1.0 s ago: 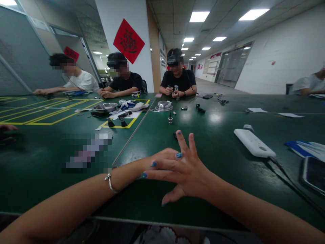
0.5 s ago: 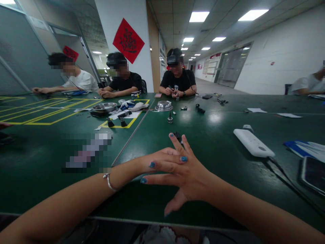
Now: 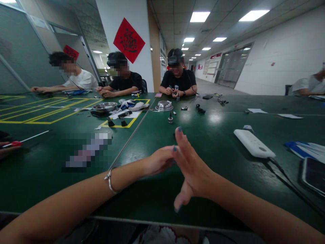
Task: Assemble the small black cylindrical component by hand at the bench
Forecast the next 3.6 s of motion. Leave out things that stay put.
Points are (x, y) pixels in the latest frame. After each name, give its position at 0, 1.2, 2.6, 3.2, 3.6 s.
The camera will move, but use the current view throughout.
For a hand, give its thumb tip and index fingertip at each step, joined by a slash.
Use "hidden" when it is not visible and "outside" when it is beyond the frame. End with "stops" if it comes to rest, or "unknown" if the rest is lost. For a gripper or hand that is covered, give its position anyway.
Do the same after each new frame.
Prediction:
black cylindrical housing: (177, 136) (177, 136) (167, 139) (172, 142) (174, 149)
small metal insert: hidden (182, 143) (181, 141) (187, 133) (180, 145)
right hand: (166, 207)/(168, 149) (186, 146)/(181, 141) (184, 142)/(181, 138) (190, 136)/(184, 133) (182, 143)/(180, 143)

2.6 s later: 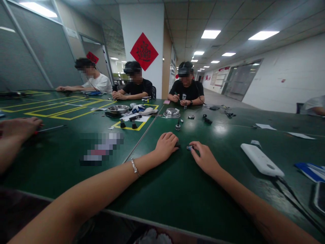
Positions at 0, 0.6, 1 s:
black cylindrical housing: (177, 144) (182, 148) (184, 155)
small metal insert: (189, 148) (196, 141) (188, 152)
left hand: (177, 149)/(177, 143) (183, 151)/(185, 148) (188, 163)/(187, 155)
right hand: (192, 149)/(189, 146) (199, 145)/(194, 141) (190, 150)/(188, 150)

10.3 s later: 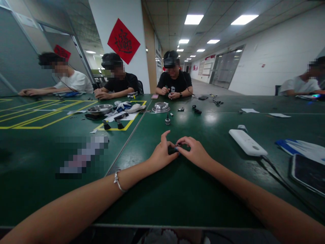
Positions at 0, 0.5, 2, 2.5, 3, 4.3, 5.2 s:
left hand: (178, 154)/(170, 131) (178, 153)/(175, 135) (178, 154)/(178, 135) (179, 154)/(174, 133) (179, 154)/(177, 135) (177, 155)/(177, 134) (128, 119)/(124, 111)
right hand: (179, 148)/(177, 145) (177, 149)/(177, 141) (179, 150)/(174, 148) (180, 151)/(173, 143) (180, 151)/(171, 149) (174, 151)/(175, 145) (177, 152)/(180, 135)

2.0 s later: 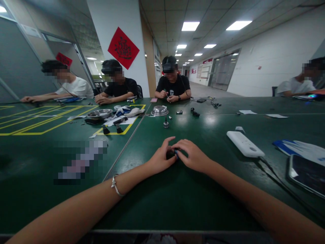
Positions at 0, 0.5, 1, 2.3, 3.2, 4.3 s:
black cylindrical housing: (171, 155) (170, 153) (170, 153) (171, 153) hidden (123, 125)
left hand: (176, 158)/(175, 138) (177, 157)/(172, 137) (177, 157)/(174, 138) (175, 158)/(175, 137) (127, 123)/(124, 115) (138, 127)/(137, 127)
right hand: (177, 153)/(171, 151) (178, 154)/(171, 146) (178, 154)/(169, 152) (172, 154)/(173, 148) (175, 155)/(178, 138) (174, 157)/(175, 141)

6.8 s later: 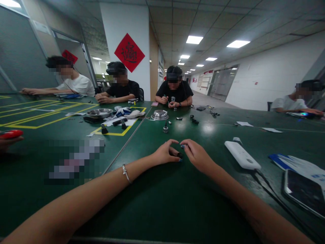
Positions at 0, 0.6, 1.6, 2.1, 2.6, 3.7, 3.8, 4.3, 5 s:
small metal insert: (182, 146) (177, 151) (178, 151) hidden hidden (179, 152) stops
right hand: (184, 148)/(180, 146) (178, 154)/(174, 152) (180, 153)/(174, 149) (180, 155)/(175, 153) (179, 153)/(178, 153) (180, 154)/(176, 151) (180, 154)/(176, 151) (180, 154)/(177, 154) (178, 154)/(176, 151)

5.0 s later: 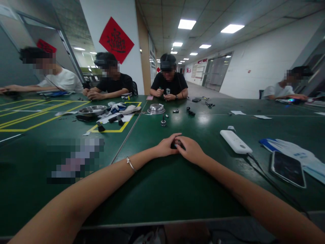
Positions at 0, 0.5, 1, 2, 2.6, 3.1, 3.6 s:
left hand: (179, 152)/(182, 134) (179, 152)/(181, 133) (179, 151)/(181, 133) (179, 152)/(181, 133) (177, 152)/(180, 133) (177, 152)/(177, 131) (177, 152)/(176, 130)

